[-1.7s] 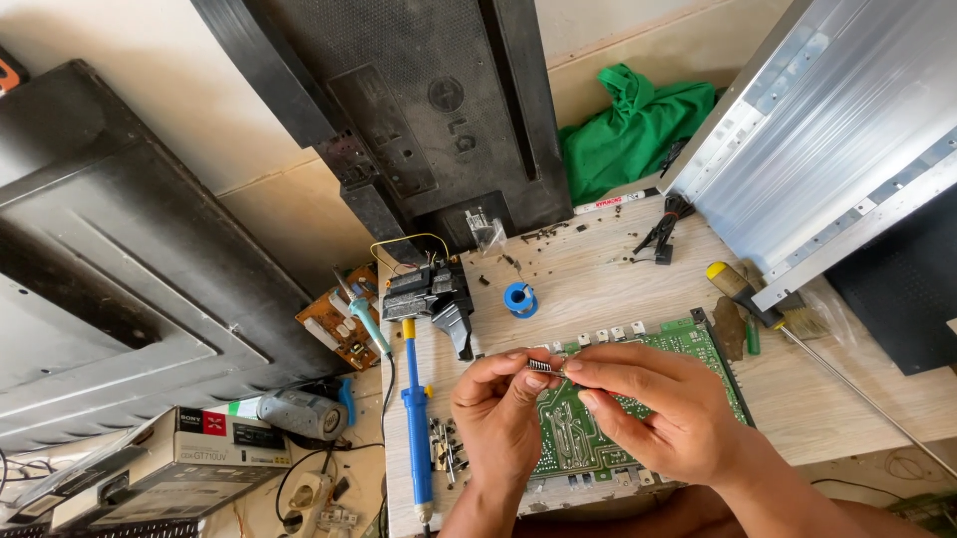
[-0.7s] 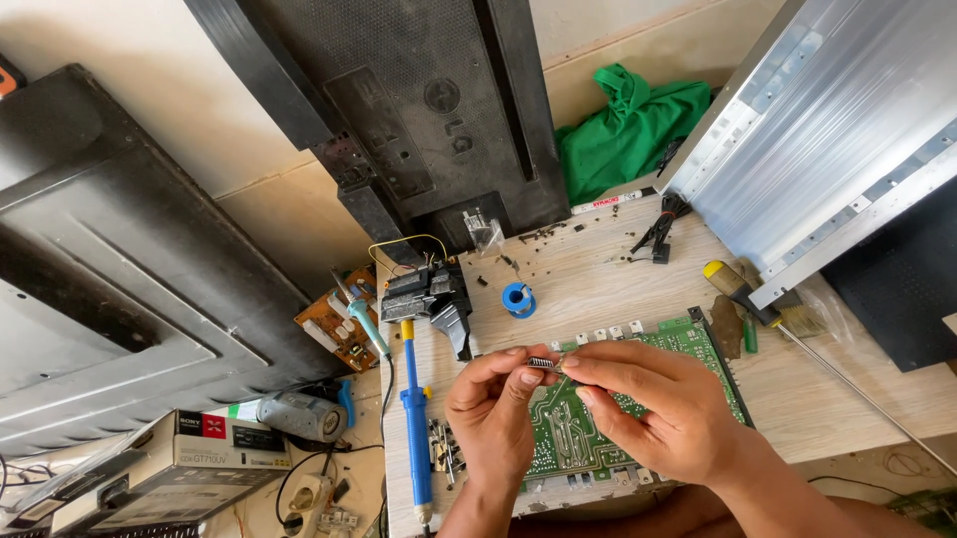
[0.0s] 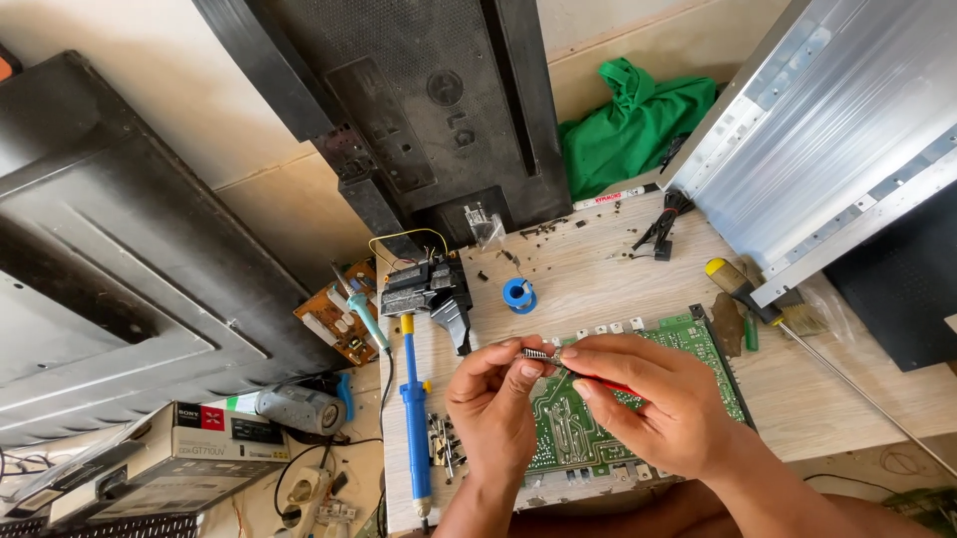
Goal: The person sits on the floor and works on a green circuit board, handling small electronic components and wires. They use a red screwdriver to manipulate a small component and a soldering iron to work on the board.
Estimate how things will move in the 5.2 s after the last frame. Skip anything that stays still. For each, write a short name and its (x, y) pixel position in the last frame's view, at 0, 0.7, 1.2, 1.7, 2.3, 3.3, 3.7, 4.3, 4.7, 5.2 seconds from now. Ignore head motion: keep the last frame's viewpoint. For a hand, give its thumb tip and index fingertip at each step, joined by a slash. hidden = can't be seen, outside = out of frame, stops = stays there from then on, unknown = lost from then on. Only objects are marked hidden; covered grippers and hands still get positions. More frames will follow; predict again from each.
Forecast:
small red screwdriver: (601, 381) (586, 372) (587, 376) (586, 375) (585, 375) (583, 374) (583, 378) stops

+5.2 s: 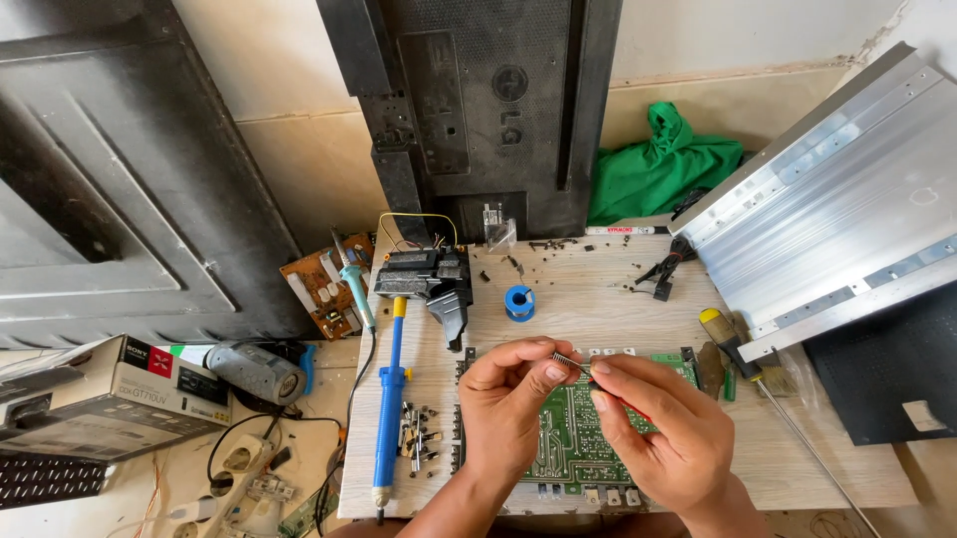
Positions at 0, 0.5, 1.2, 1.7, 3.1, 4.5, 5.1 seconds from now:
small red screwdriver: (613, 395) (617, 394) (634, 402) (639, 401) (624, 392) (622, 402) (634, 397)
right hand: (597, 401)/(603, 370) (597, 400)/(605, 370) (606, 403)/(608, 367) (616, 400)/(618, 364) (619, 399)/(620, 365) (615, 408)/(617, 378) (617, 411)/(619, 387)

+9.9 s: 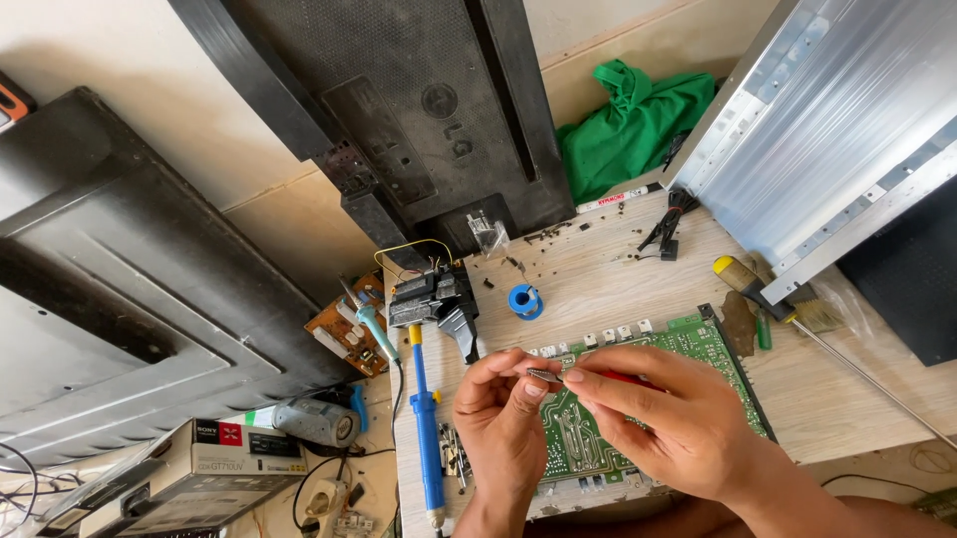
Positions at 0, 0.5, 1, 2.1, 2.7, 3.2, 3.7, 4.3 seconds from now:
small red screwdriver: (609, 378) (602, 378) (602, 381) (603, 369) (603, 369) (593, 363) (590, 370) (608, 361)
right hand: (587, 398)/(571, 377) (590, 400)/(581, 375) (592, 400)/(580, 379) (591, 384)/(580, 366) (591, 384)/(579, 362) (587, 372)/(570, 354) (587, 380)/(573, 363) (601, 364)/(589, 343)

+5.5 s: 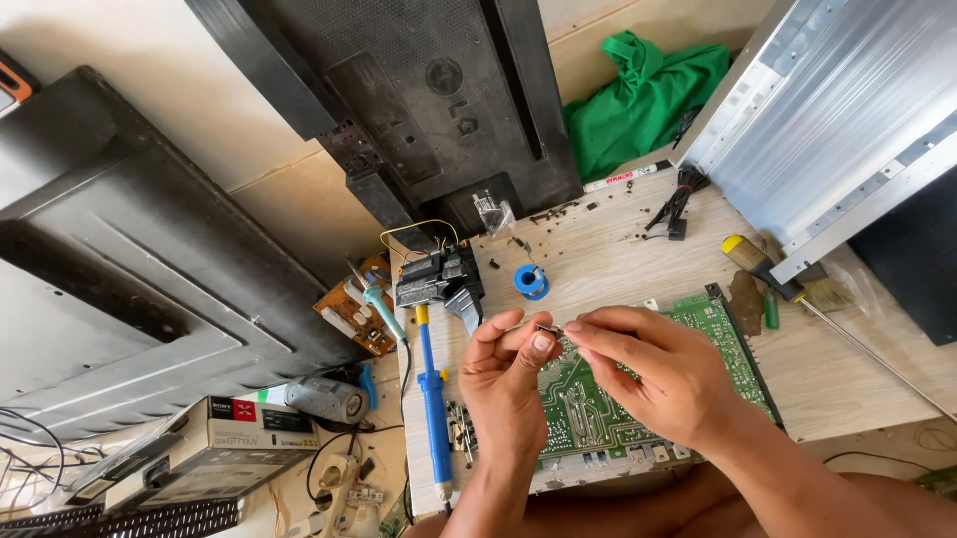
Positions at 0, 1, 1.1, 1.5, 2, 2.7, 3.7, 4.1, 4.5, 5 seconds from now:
small red screwdriver: (597, 338) (603, 337) (603, 336) (610, 336) (608, 336) (607, 340) (609, 339) (617, 337) stops

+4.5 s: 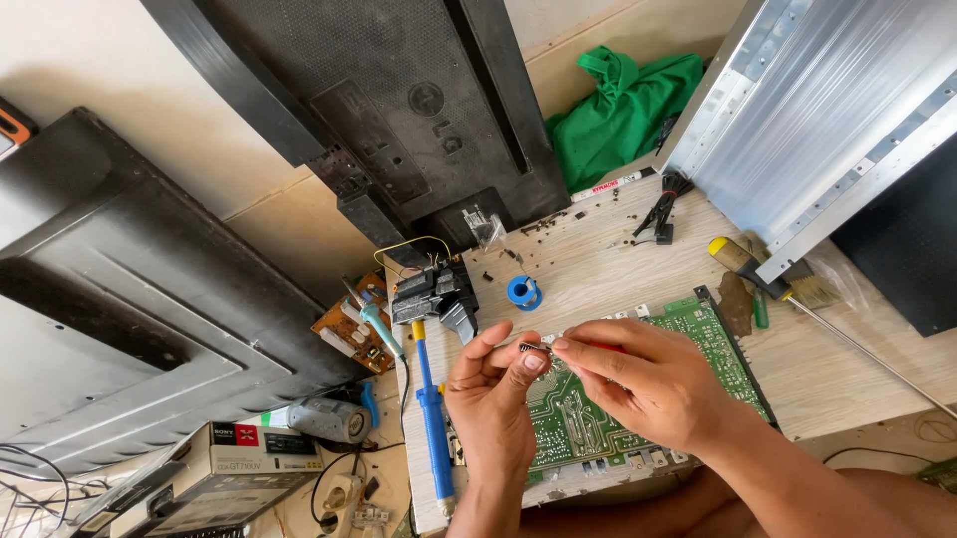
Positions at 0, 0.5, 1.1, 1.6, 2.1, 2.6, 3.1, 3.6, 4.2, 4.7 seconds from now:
small red screwdriver: (594, 348) (599, 346) (601, 345) (608, 342) (600, 346) (605, 347) (594, 349) (589, 354) (596, 356) (617, 359)
left hand: (536, 360)/(506, 326) (537, 362)/(507, 328) (540, 362)/(509, 329) (546, 362)/(516, 324) (532, 357)/(507, 325) (530, 358)/(506, 323) (523, 355)/(515, 328) (527, 361)/(509, 335) (523, 364)/(501, 337) (513, 360)/(506, 336)
right hand: (573, 362)/(559, 342) (578, 360)/(561, 341) (583, 360)/(564, 343) (589, 356)/(568, 342) (581, 363)/(561, 344) (586, 360)/(568, 346) (585, 360)/(568, 342) (583, 367)/(566, 346) (593, 371)/(573, 350) (591, 366)/(586, 331)

